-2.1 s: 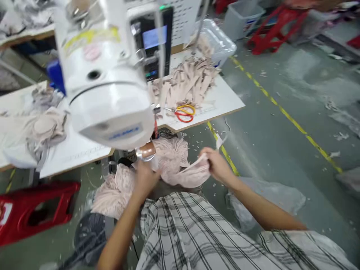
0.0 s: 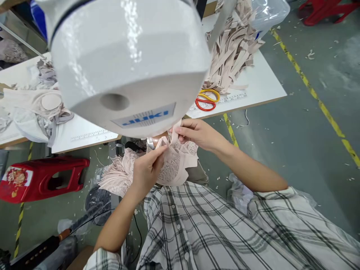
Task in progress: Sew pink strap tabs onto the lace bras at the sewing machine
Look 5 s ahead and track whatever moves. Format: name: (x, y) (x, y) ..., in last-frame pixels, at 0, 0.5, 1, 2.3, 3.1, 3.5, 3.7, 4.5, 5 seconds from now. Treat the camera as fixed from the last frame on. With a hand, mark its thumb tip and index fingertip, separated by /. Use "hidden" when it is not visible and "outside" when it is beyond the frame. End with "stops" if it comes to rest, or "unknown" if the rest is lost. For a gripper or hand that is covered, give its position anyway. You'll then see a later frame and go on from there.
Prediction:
pink lace bra: (173, 165) (170, 165) (165, 167) (162, 182) (167, 177) (182, 175) (184, 177) (192, 188) (192, 202)
red and yellow scissors: (205, 100) hidden hidden (192, 165) (215, 138) (212, 100) stops
pink strap: (175, 133) hidden hidden hidden hidden hidden hidden (199, 172) (197, 160)
left hand: (163, 156)/(167, 148) (157, 152)/(156, 143) (152, 159)/(151, 166) (158, 166)/(160, 170) (160, 162)/(160, 167) (172, 161)/(170, 166) (175, 163)/(172, 165) (182, 174)/(172, 177) (185, 178)/(167, 185)
right hand: (175, 130)/(172, 135) (168, 96)/(167, 97) unknown

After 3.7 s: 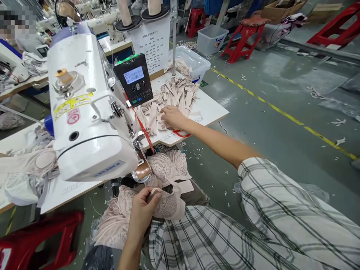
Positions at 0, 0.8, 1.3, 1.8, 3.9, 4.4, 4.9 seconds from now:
pink lace bra: (170, 202) (178, 212) (178, 227) (167, 219) (156, 189) (156, 189) (157, 185)
pink strap: hidden (177, 195) (171, 184) (158, 193) hidden hidden hidden
left hand: (159, 191)/(159, 193) (165, 200)/(161, 206) (166, 203)/(155, 214) (162, 204)/(156, 213) (143, 176)/(147, 170) (143, 176)/(147, 170) (140, 179)/(144, 175)
right hand: (165, 119)/(162, 118) (166, 195)/(160, 187) (167, 184)/(165, 182) (158, 208)/(158, 209) unknown

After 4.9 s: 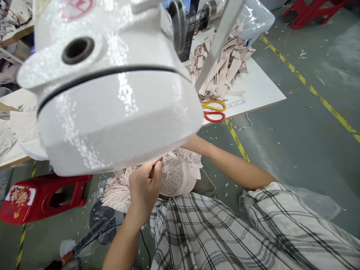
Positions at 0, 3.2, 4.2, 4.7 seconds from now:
pink lace bra: (179, 174) (185, 164) (174, 166) (172, 169)
left hand: (158, 163)/(162, 158) (172, 166)/(167, 149) (144, 158)/(152, 156) (141, 159)/(151, 158)

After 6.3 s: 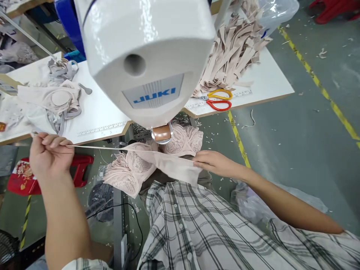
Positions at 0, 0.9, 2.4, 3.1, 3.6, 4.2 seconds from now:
pink lace bra: (172, 165) (185, 163) (162, 160) (163, 155) (165, 157) (169, 151)
pink strap: (93, 147) (170, 156) (173, 151) (180, 154) (180, 154) hidden
left hand: (37, 134)/(40, 137) (173, 156)/(171, 162) (169, 152)/(170, 153) (176, 159)/(175, 150) (176, 154)/(175, 152) (179, 156)/(179, 154)
right hand: (195, 163)/(194, 167) (173, 155)/(174, 157) (179, 155)/(175, 155) (178, 158)/(179, 159) (178, 157)/(178, 158) (186, 154)/(187, 152)

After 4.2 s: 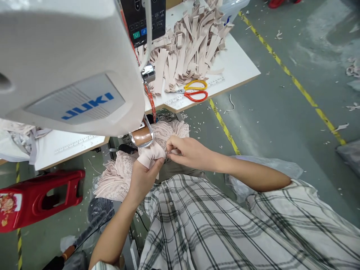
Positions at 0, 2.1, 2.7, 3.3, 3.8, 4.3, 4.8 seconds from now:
pink lace bra: (152, 155) (142, 145) (133, 146) (144, 143) (158, 144) (156, 141) (149, 143)
left hand: (163, 158)/(163, 155) (145, 158)/(142, 142) (146, 156)/(143, 137) (145, 153)/(144, 136) (147, 150)/(137, 135) (149, 148)/(138, 130) (151, 151)/(139, 131)
right hand: (170, 155)/(171, 152) (145, 136)/(140, 132) (153, 133)/(145, 135) (141, 118)/(138, 107) unknown

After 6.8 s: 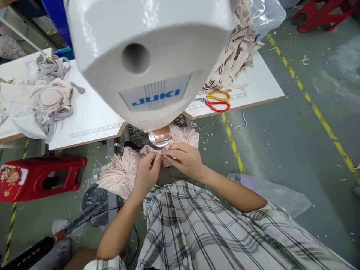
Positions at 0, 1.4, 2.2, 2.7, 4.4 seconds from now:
pink lace bra: (157, 155) (152, 159) (149, 161) (148, 159) (159, 150)
red and yellow scissors: (214, 100) (186, 167) (181, 169) (172, 165) (224, 89)
left hand: (161, 155)/(163, 166) (155, 154)/(158, 161) (150, 155)/(152, 163) (149, 155)/(152, 163) (184, 184)/(148, 150)
right hand: (167, 155)/(165, 155) (191, 175)/(185, 163) (186, 177)/(178, 163) (175, 169)/(167, 159) (171, 135)/(175, 139)

